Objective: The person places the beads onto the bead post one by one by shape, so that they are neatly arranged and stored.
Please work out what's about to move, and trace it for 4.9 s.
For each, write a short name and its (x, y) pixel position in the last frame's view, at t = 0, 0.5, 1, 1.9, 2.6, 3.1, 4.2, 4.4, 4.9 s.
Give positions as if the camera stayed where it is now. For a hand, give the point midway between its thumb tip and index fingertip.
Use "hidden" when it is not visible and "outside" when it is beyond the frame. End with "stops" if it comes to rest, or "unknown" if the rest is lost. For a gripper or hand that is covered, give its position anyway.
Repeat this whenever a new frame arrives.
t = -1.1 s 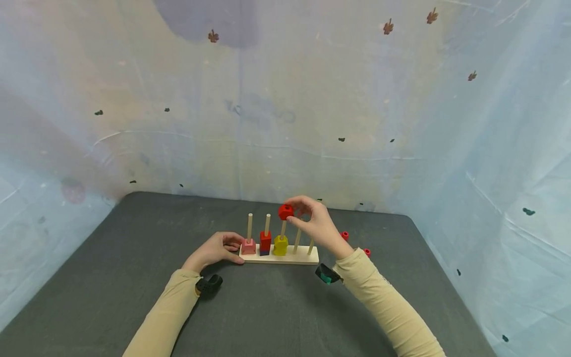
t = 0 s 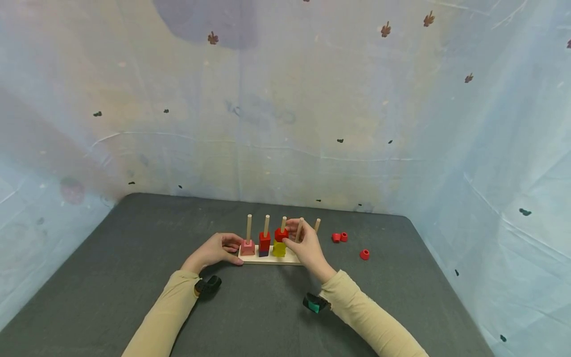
small red bead: (365, 255) (365, 255) (365, 255) (365, 255) (365, 255) (365, 255) (331, 210) (317, 211) (303, 216)
right hand: (281, 232) (287, 235) (313, 248) (360, 245) (363, 253) (360, 254) (326, 212) (312, 212) (299, 219)

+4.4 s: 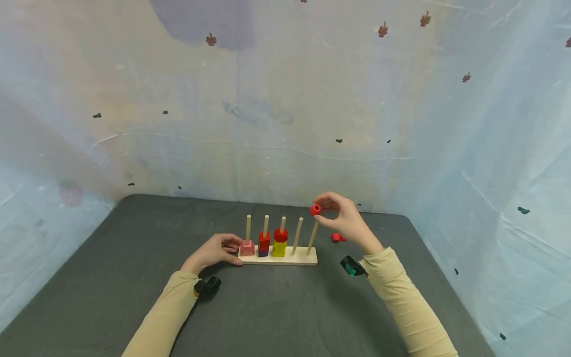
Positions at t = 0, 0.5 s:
small red bead: (315, 210) (301, 216)
right hand: (311, 212) (298, 219)

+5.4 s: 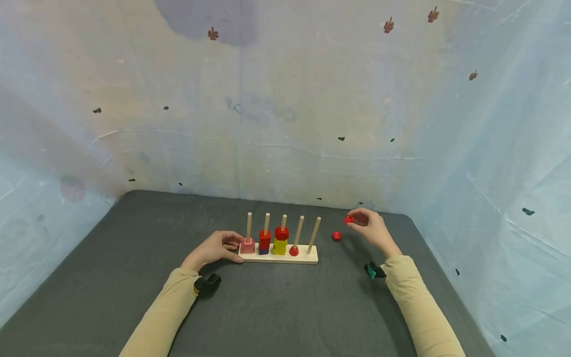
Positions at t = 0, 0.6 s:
small red bead: (349, 220) (330, 201)
right hand: (345, 221) (327, 203)

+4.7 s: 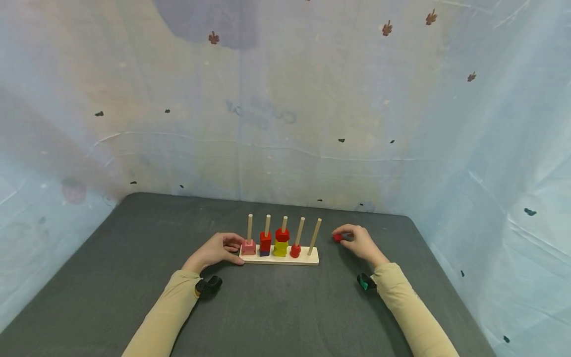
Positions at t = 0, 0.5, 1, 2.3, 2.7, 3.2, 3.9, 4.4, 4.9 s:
small red bead: (337, 237) (339, 238) (341, 240) (346, 239) (348, 228) (334, 210) (305, 215) (302, 220) (300, 222)
right hand: (334, 239) (335, 240) (337, 242) (343, 241) (345, 229) (332, 211) (302, 217) (298, 222) (297, 224)

